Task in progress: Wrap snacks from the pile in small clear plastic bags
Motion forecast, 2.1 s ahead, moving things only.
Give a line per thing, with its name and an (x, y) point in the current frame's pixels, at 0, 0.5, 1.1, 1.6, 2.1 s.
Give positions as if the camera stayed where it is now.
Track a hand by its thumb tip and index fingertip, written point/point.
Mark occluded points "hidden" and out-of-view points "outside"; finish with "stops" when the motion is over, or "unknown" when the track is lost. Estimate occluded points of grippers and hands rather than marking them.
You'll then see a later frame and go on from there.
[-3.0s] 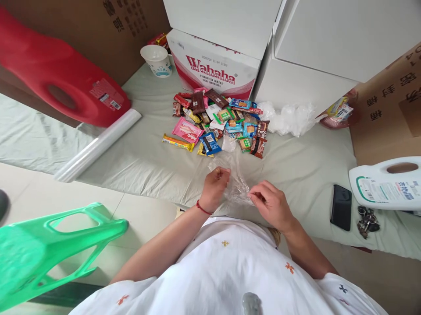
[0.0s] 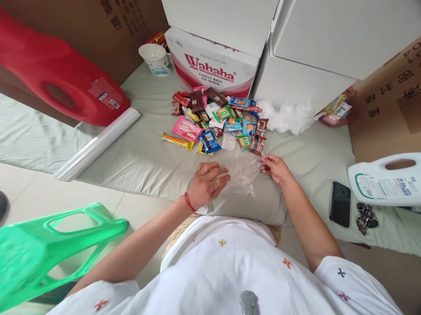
clear plastic bag: (242, 173) (261, 181) (268, 177) (275, 187) (270, 189)
left hand: (227, 181)/(231, 179) (236, 199)/(239, 194) (253, 189)/(256, 186) (271, 213)/(269, 212) (251, 192)/(251, 195)

